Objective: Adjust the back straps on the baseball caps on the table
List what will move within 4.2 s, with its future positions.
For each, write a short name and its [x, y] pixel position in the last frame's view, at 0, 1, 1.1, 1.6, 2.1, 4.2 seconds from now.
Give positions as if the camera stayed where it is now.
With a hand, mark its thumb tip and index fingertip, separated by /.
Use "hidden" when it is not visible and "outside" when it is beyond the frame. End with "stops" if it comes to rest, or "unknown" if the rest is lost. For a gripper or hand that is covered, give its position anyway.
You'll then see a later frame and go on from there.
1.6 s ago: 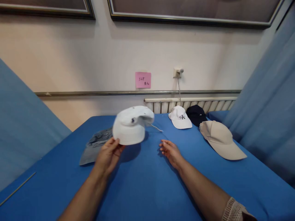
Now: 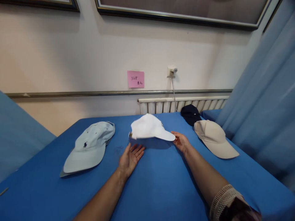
white CK baseball cap: [150, 128] [155, 143] [155, 143] [156, 145] [158, 144] [138, 171]
left hand: [135, 145]/[138, 144] [140, 153]/[138, 146] [150, 163]/[151, 155] [141, 152]/[141, 157] [149, 161]/[149, 160] unknown
right hand: [173, 135]/[173, 133] [153, 159]/[151, 157] [153, 159]/[150, 158] [152, 160]/[152, 161] [155, 160]/[152, 157] [157, 153]/[158, 154]

